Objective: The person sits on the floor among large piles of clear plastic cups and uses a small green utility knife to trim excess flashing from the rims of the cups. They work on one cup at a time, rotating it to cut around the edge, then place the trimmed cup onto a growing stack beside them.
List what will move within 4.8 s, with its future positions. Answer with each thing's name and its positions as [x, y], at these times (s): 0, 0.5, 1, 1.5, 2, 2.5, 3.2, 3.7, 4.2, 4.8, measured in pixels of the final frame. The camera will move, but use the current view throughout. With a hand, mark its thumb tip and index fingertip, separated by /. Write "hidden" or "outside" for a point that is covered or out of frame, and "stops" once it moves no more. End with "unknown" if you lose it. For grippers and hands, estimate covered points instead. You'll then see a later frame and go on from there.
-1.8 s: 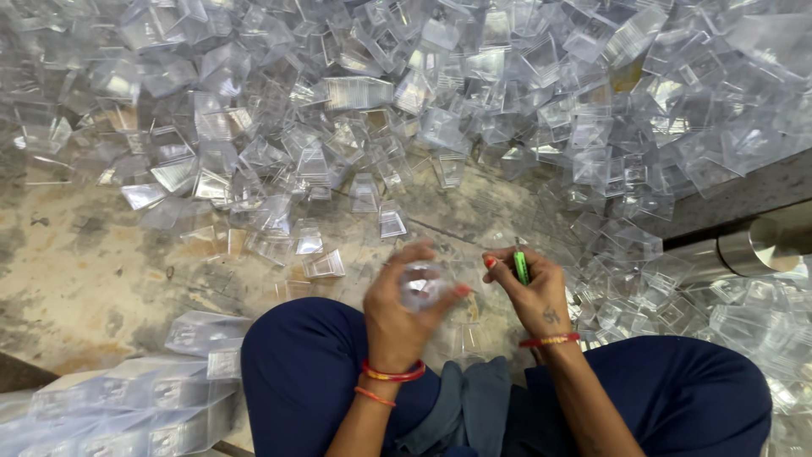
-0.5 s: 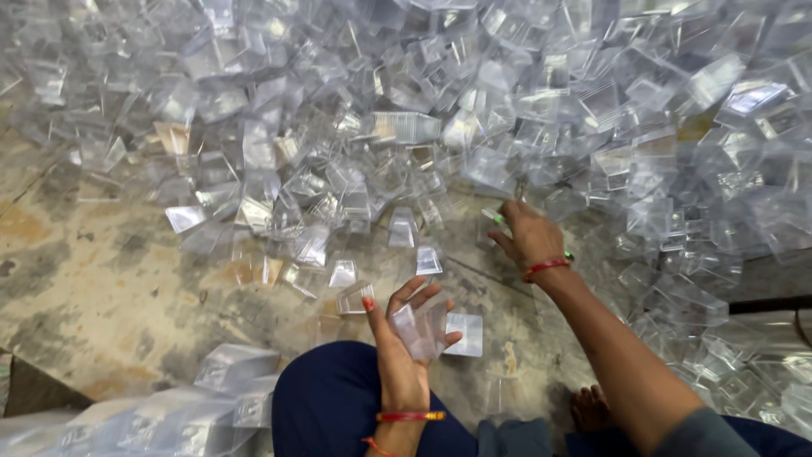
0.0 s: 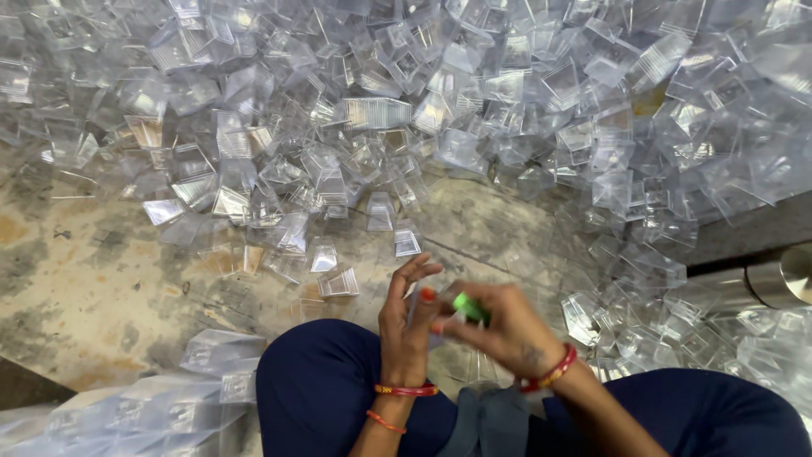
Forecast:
green utility knife: [468, 307] [488, 317] [480, 321] [490, 338] [496, 331] [492, 308] [507, 295] [596, 244] [574, 240] [545, 271]
stack of nested clear plastic cups: [426, 317] [434, 330] [445, 338] [449, 338] [453, 324] [453, 310] [471, 268] [448, 257] [488, 267] [492, 290]
left hand: [428, 295]/[426, 262] [399, 286]/[437, 300] [415, 280]/[442, 318] [424, 286]/[447, 318] [422, 284]/[455, 296] [423, 285]/[447, 284] [468, 257]/[469, 243] [409, 228]/[451, 222] [508, 256]/[488, 234] [479, 245]/[492, 265]
right hand: [438, 332]/[436, 315] [494, 329]/[483, 320] [457, 373]/[488, 330] [468, 367]/[488, 345] [473, 344]/[494, 338] [461, 338]/[495, 317] [483, 293]/[502, 306] [560, 249]/[578, 263] [549, 236]/[537, 230] [544, 274]/[535, 288]

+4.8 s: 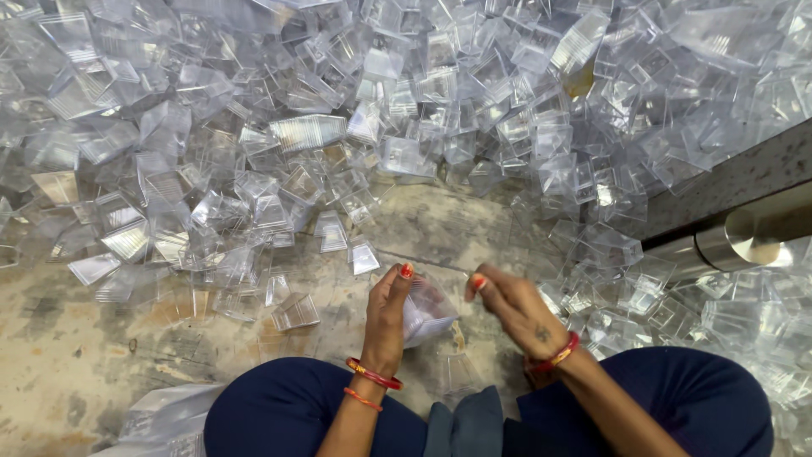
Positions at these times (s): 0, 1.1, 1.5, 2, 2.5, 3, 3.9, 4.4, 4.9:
green utility knife: [480, 283] [476, 321] [616, 280] [519, 280] [476, 329] [484, 335] [476, 340] [490, 317] [534, 273]
stack of nested clear plastic cups: [426, 312] [415, 308] [442, 317] [458, 316] [435, 338] [441, 355] [434, 337] [429, 323] [449, 332]
clear plastic cup: hidden hidden [551, 299] [479, 291] hidden hidden hidden hidden hidden
left hand: [405, 268]/[426, 285] [386, 264]/[421, 267] [419, 270]/[460, 275] [479, 318]/[466, 277] [420, 298]/[435, 305] [426, 310]/[445, 319] [422, 301]/[439, 310] [403, 285]/[433, 282] [425, 284]/[469, 284]
right hand: [477, 288]/[473, 301] [461, 348]/[483, 331] [556, 297]/[547, 274] [496, 291]/[488, 290] [456, 362]/[483, 340] [459, 381]/[475, 334] [451, 363]/[481, 349] [472, 336]/[493, 316] [517, 277]/[512, 265]

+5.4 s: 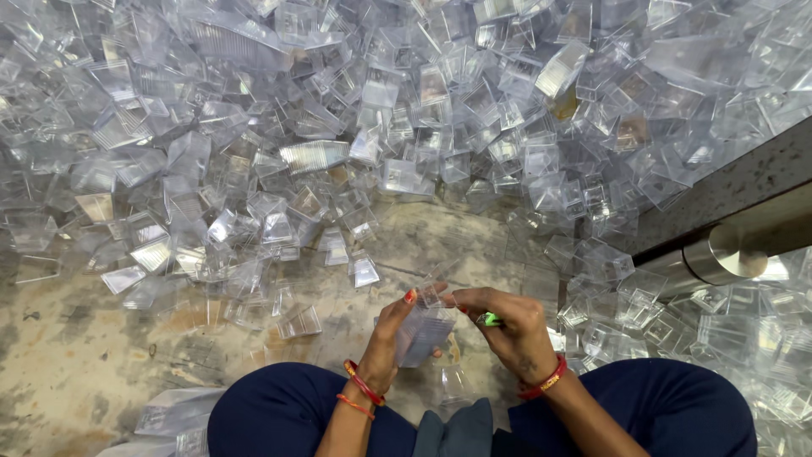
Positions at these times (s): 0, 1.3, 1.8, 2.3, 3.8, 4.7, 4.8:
green utility knife: [490, 319] [595, 260] [497, 296] [483, 302] [449, 347] [520, 399] [512, 399]
stack of nested clear plastic cups: [422, 335] [347, 306] [396, 325] [417, 332] [401, 380] [411, 402] [413, 408]
clear plastic cup: hidden [571, 254] [469, 289] [457, 302] hidden hidden hidden
left hand: [407, 291]/[441, 286] [308, 289]/[328, 265] [405, 312]/[407, 282] [437, 329]/[428, 298] [411, 402]/[388, 316] [401, 395]/[411, 353] [405, 396]/[413, 353]
right hand: [474, 313]/[456, 297] [598, 282]/[596, 244] [472, 316]/[471, 279] [459, 321]/[460, 296] [440, 366]/[429, 356] [505, 343]/[481, 348] [486, 357]/[473, 381]

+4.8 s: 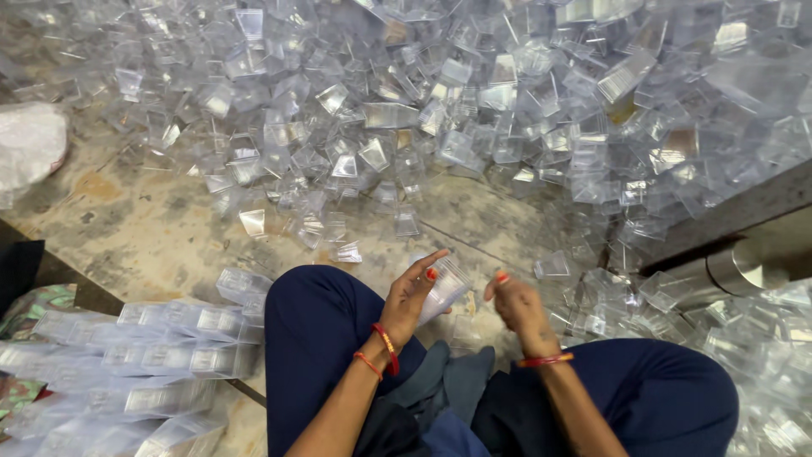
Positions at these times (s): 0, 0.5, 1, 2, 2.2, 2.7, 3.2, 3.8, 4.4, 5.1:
green utility knife: [517, 309] [485, 298] [483, 300] [510, 270] [518, 266] [614, 169] [488, 250] [586, 142] [569, 195] [502, 245]
stack of nested clear plastic cups: [438, 288] [449, 287] [443, 276] [461, 288] [467, 284] [442, 269] [453, 284] [423, 264] [435, 265] [444, 280]
clear plastic cup: hidden hidden hidden hidden hidden [572, 180] [464, 262] hidden hidden hidden
clear plastic cup: hidden hidden hidden hidden hidden hidden hidden [564, 132] [545, 188] [461, 256]
left hand: [435, 273]/[446, 252] [452, 283]/[455, 252] [455, 277]/[450, 246] [471, 282]/[457, 240] [478, 287]/[477, 254] [441, 254]/[452, 240] [465, 281]/[461, 241] [424, 244]/[430, 227] [435, 252]/[442, 233] [434, 248]/[459, 244]
right hand: [502, 274]/[487, 297] [464, 297]/[478, 304] [467, 286]/[482, 314] [487, 270]/[479, 269] [495, 260]/[487, 268] [583, 174]/[594, 165] [463, 261]/[464, 252] [561, 140]/[583, 121] [544, 187]/[542, 186] [476, 253]/[466, 245]

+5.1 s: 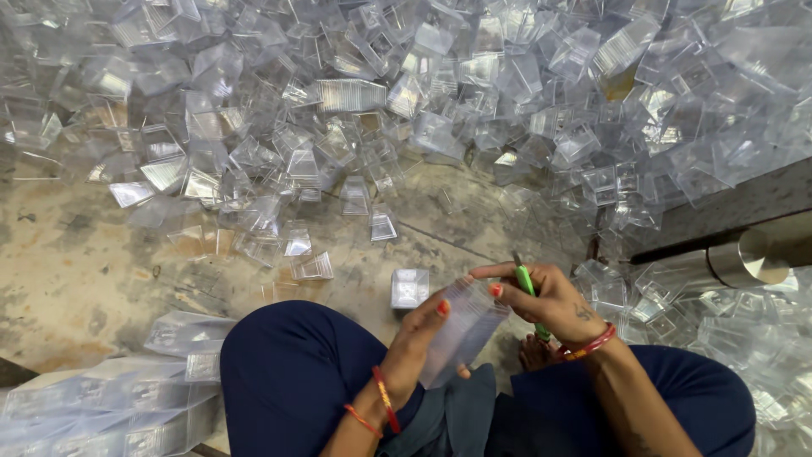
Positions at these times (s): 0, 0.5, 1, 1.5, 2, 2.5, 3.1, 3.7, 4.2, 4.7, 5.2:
green utility knife: [525, 282] [528, 294] [546, 282] [456, 279] [481, 277] [502, 305] [500, 316] [502, 329] [494, 310] stops
stack of nested clear plastic cups: [458, 335] [460, 343] [466, 344] [370, 307] [375, 310] [436, 311] [455, 312] [453, 314] [448, 333] stops
left hand: [446, 301]/[473, 285] [440, 300]/[469, 295] [453, 304]/[481, 299] [348, 284]/[367, 250] [333, 279]/[376, 246] [409, 287]/[430, 253] [454, 307]/[447, 263] [445, 300]/[442, 268] [428, 287]/[458, 288] [430, 292]/[457, 295] [429, 291]/[452, 292]
right hand: [495, 295]/[477, 279] [504, 329]/[479, 290] [533, 296]/[510, 277] [423, 306]/[434, 267] [490, 284]/[467, 266] [487, 305]/[484, 315] [479, 325]/[492, 334] [478, 326]/[496, 342] [474, 346]/[480, 320] [475, 351]/[477, 326] [480, 335]/[494, 330]

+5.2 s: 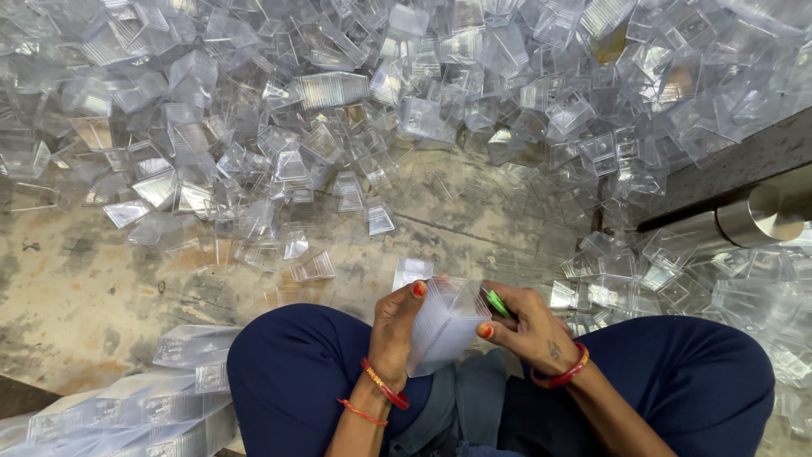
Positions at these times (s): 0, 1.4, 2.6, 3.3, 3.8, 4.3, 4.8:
green utility knife: [496, 302] [519, 328] [548, 244] [368, 213] [353, 144] [351, 180] [534, 258]
stack of nested clear plastic cups: [444, 324] [479, 352] [485, 341] [473, 337] [473, 324] [469, 316] [472, 327]
left hand: [420, 287]/[446, 284] [493, 346]/[475, 290] [496, 322]/[484, 289] [482, 328]/[462, 293] [481, 325]/[461, 285] [479, 325]/[459, 280] [485, 332]/[467, 287]
right hand: [477, 326]/[493, 318] [505, 332]/[487, 293] [523, 253]/[513, 243] [364, 225]/[372, 214] [346, 155]/[357, 145] [347, 183]/[346, 169] [517, 274]/[506, 262]

